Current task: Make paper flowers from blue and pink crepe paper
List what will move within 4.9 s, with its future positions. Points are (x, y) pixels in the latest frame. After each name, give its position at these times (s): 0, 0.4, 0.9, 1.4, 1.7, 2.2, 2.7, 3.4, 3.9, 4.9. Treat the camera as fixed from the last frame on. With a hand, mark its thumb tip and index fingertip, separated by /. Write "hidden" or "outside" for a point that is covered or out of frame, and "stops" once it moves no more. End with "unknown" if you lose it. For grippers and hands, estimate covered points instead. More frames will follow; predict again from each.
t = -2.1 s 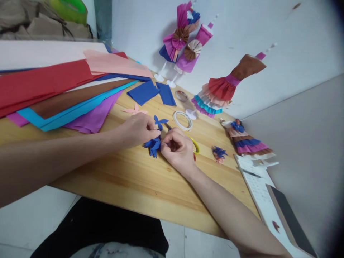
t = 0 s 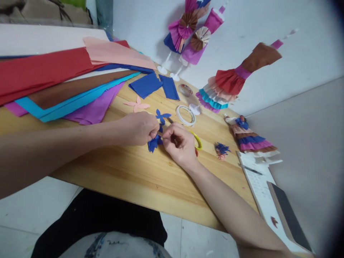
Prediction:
left hand: (146, 134)/(148, 139) (147, 132)/(148, 138) (147, 133)/(149, 139) (152, 131)/(153, 135) (154, 135)/(149, 138) (151, 132)/(148, 137) (152, 132)/(149, 137) (152, 131)/(148, 135) (150, 130)/(148, 135) (157, 121)/(145, 129)
right hand: (164, 141)/(163, 142) (161, 145)/(160, 149) (161, 139)/(161, 141) (159, 138)/(163, 144) (159, 138)/(162, 144) (162, 139)/(160, 141) (157, 147)/(151, 147) (162, 140)/(155, 141) (156, 145)/(146, 146) (172, 128)/(167, 125)

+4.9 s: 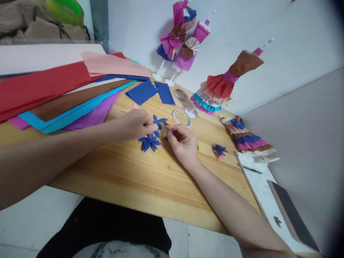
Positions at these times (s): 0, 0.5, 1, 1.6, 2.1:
left hand: (154, 127)/(143, 135) (153, 123)/(138, 127) (151, 131)/(144, 136) (144, 131)/(144, 135) (144, 130)/(146, 136)
right hand: (169, 133)/(164, 130) (170, 132)/(164, 129) (156, 145)/(146, 143) (153, 143)/(147, 140) (149, 147)/(143, 144)

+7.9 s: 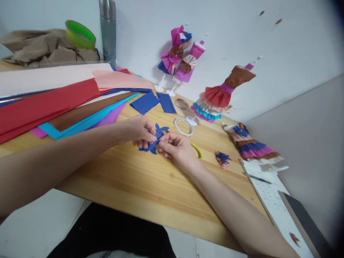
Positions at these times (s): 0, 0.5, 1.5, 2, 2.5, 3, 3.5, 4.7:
blue paper petal cutout: (156, 140) (152, 144) (152, 145) (151, 146) (152, 145) (150, 148) stops
left hand: (155, 140)/(153, 141) (152, 143)/(152, 139) (145, 146)/(153, 144) (146, 146)/(155, 145) stops
right hand: (155, 143)/(160, 145) (155, 146)/(158, 150) (155, 148)/(158, 152) (156, 148)/(157, 151) (156, 148)/(155, 146) stops

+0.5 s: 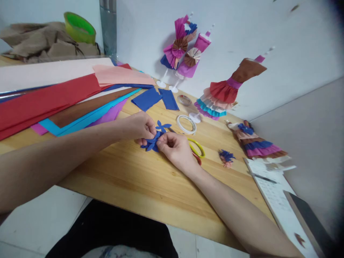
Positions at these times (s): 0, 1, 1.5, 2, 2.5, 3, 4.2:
left hand: (153, 140)/(154, 137) (146, 143)/(155, 142) (147, 143)/(156, 142) stops

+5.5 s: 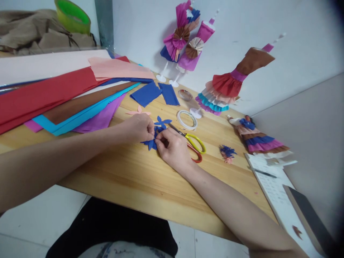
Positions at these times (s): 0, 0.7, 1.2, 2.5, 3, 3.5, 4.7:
blue paper petal cutout: (159, 130) (159, 130) (159, 130) (159, 130) (159, 130) (159, 130) (157, 117)
right hand: (158, 140)/(157, 142) (160, 145)/(150, 144) (161, 142)/(153, 142) (160, 143)/(151, 143) (171, 131)/(164, 129) (165, 128)/(164, 130) (170, 132)/(170, 135)

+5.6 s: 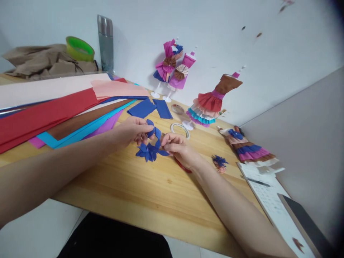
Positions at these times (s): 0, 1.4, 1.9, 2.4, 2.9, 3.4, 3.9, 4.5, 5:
blue paper petal cutout: (160, 147) (164, 143) (170, 144) (160, 149) (164, 143) (168, 139) (166, 140) (166, 137) (158, 139)
blue paper petal cutout: (153, 131) (159, 137) (153, 134) (155, 144) (149, 157) (155, 144) (156, 141) stops
left hand: (156, 130)/(153, 137) (153, 135)/(149, 142) (149, 135)/(143, 140) (152, 146)/(146, 150) (148, 157)/(142, 160) (158, 145)/(152, 152) (159, 145)/(156, 151) (161, 146)/(157, 151) (161, 139)/(157, 147)
right hand: (164, 148)/(163, 145) (163, 144)/(168, 148) (170, 141)/(174, 145) (163, 154)/(165, 152) (166, 142)/(171, 145) (174, 139)/(176, 141) (173, 141)/(173, 141) (166, 140)/(166, 144) (161, 149)/(157, 141)

